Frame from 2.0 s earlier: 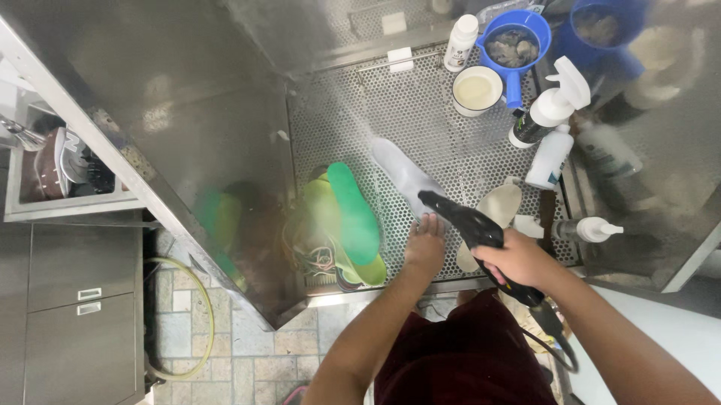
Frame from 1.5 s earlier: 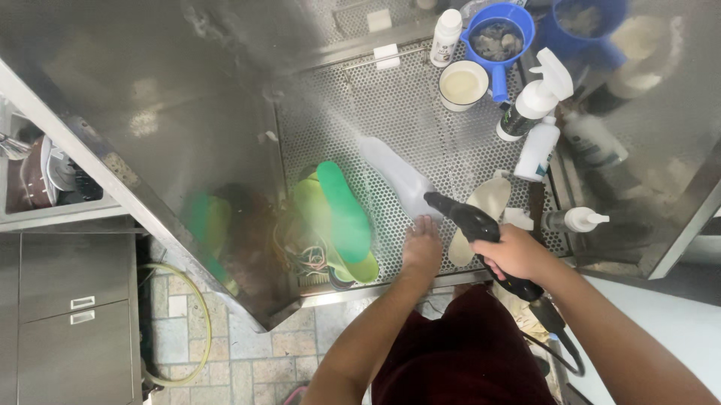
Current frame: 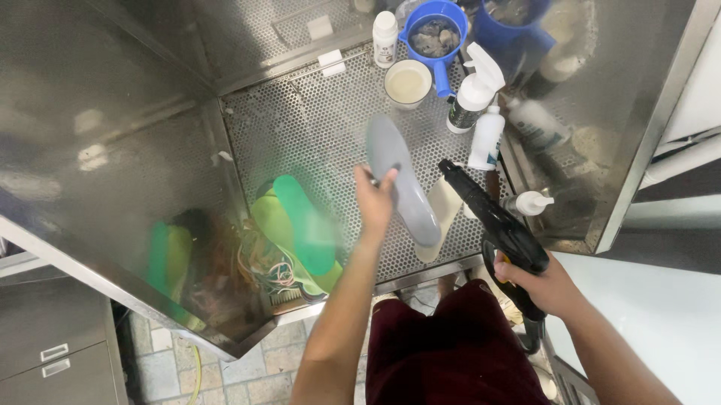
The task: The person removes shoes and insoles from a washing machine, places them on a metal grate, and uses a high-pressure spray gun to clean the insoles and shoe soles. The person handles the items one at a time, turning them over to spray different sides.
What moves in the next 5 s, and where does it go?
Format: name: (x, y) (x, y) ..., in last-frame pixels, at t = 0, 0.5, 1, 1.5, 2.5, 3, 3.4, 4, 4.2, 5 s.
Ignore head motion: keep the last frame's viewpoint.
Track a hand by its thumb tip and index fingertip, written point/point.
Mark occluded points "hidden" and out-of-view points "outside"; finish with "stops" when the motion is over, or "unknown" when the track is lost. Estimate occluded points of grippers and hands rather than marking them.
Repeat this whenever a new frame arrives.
black spray gun: (504, 231) (466, 228) (455, 219) (464, 235) (409, 209) (408, 213) (402, 211) (399, 202) (411, 222) (428, 226)
gray insole: (402, 183) (423, 224) stops
beige insole with green underside: (305, 223) (298, 226) (292, 236) (353, 206) (343, 196) (342, 199) (338, 199) (339, 202) (338, 201) (348, 194)
left hand: (393, 171)/(374, 172) (350, 243)/(317, 226) (311, 247)/(309, 227) (340, 186)/(344, 175) (391, 253)/(389, 219) (390, 256)/(388, 219) (390, 257)/(388, 218) (388, 257)/(389, 219) (387, 255)/(389, 218) (388, 234)/(390, 205)
right hand: (498, 268)/(496, 261) (473, 269)/(466, 256) (463, 260)/(452, 239) (472, 271)/(469, 265) (409, 231)/(425, 245) (406, 230)/(423, 243) (398, 228)/(415, 240) (398, 227)/(414, 241) (409, 239)/(426, 252) (431, 251)/(432, 252)

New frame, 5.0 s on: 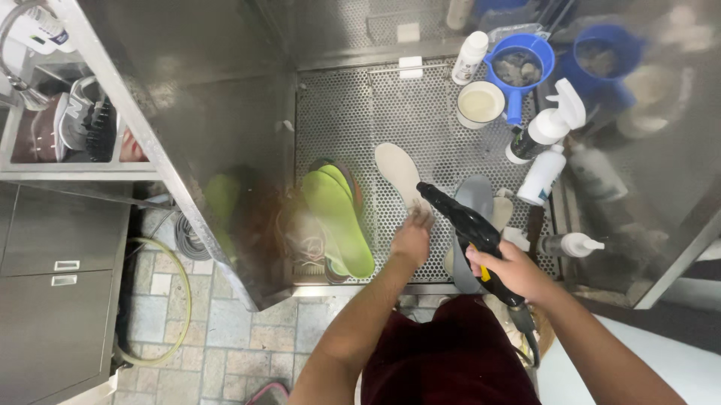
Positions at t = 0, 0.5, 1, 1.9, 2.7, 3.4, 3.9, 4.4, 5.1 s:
black spray gun: (473, 231) (515, 237) (486, 240) (444, 212) (445, 227) (445, 219) (463, 219) (472, 239) (455, 220)
beige insole with green underside: (403, 180) (411, 166) (406, 200) stops
left hand: (420, 233)/(428, 206) (419, 171)/(425, 162) (391, 193)/(379, 177) (408, 244)/(409, 218) (409, 245)/(411, 216) unknown
right hand: (470, 254)/(470, 256) (510, 274)/(508, 266) (486, 273)/(487, 274) (437, 230)/(447, 244) (436, 248)/(451, 264) (436, 239)/(448, 254) (456, 245)/(461, 254) (462, 262)/(478, 281) (448, 245)/(458, 259)

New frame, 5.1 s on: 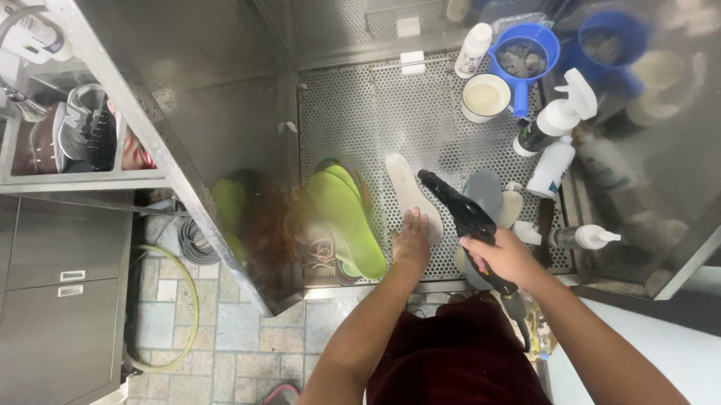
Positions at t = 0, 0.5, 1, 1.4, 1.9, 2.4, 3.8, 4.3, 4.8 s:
black spray gun: (470, 216) (483, 222) (548, 265) (550, 252) (519, 235) (509, 233) (491, 230) (489, 214) (479, 211)
beige insole with green underside: (412, 199) (411, 200) (459, 189) (498, 221) stops
lime green insole: (348, 224) (348, 224) (348, 224) (348, 224) (345, 217) (332, 209) (419, 193) stops
left hand: (421, 243)/(423, 213) (425, 241)/(419, 216) (457, 206)/(450, 189) (456, 251)/(447, 230) (371, 243)/(354, 225) (341, 255)/(327, 217) (428, 252)/(433, 227) (425, 253)/(435, 225) (420, 257)/(432, 226)
right hand: (463, 241)/(474, 255) (472, 246)/(475, 253) (530, 293)/(534, 287) (540, 291)/(538, 283) (518, 272)/(510, 257) (503, 265)/(496, 251) (485, 245)/(496, 266) (483, 233)/(493, 254) (470, 223)/(481, 244)

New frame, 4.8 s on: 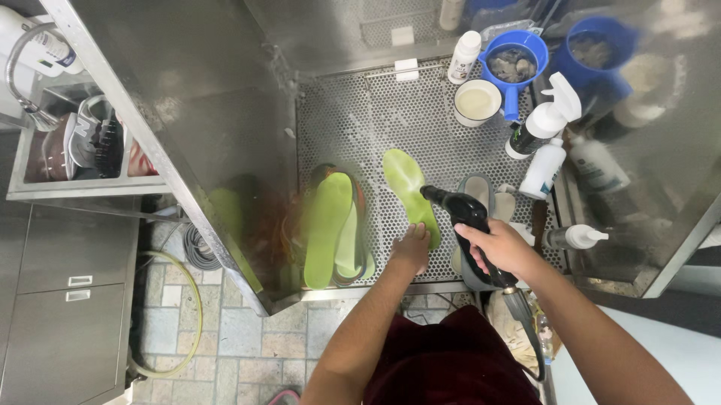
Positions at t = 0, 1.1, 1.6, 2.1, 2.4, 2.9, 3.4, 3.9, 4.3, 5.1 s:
black spray gun: (467, 214) (458, 224) (451, 218) (451, 207) (452, 208) (494, 245) (506, 249) (472, 248) (450, 218) (449, 207)
lime green insole: (411, 197) (408, 197) (405, 195) (409, 195) (410, 198) (403, 197) (411, 174) (405, 189) stops
left hand: (414, 261)/(427, 230) (415, 266)/(426, 230) (417, 259)/(424, 228) (417, 259)/(427, 230) (418, 260)/(427, 230) (415, 202)/(424, 190) (412, 165)/(401, 159) (420, 251)/(423, 220) (413, 253)/(424, 222) (410, 258)/(422, 223)
right hand: (460, 226)/(470, 246) (451, 239)/(463, 256) (447, 238)/(457, 255) (443, 224)/(452, 240) (442, 224)/(450, 239) (490, 279)/(485, 269) (498, 288)/(498, 281) (464, 270)/(476, 283) (443, 240)/(452, 251) (441, 228)/(451, 243)

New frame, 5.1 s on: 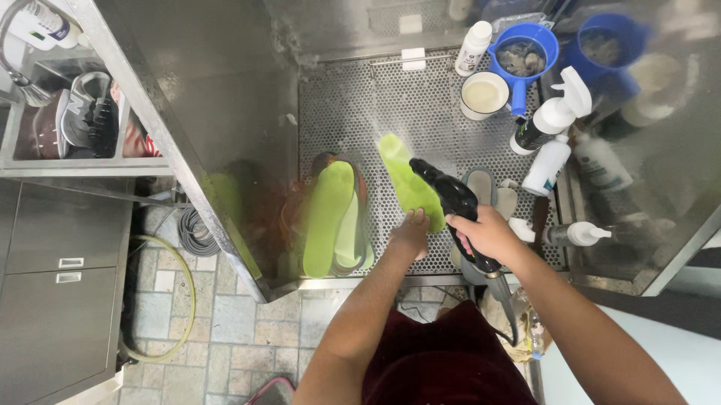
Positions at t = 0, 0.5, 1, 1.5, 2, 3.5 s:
black spray gun: (456, 199) (466, 211) (455, 215) (449, 222) (447, 217) (519, 243)
left hand: (413, 249)/(425, 215) (414, 249)/(425, 214) (414, 250)/(425, 213) (415, 253)/(425, 217) (417, 251)/(427, 213) (405, 180)/(393, 164)
right hand: (448, 220)/(458, 235) (460, 233)/(473, 250) (447, 236)/(456, 248) (443, 240)/(453, 252) (441, 237)/(455, 251) (512, 276)/(512, 272)

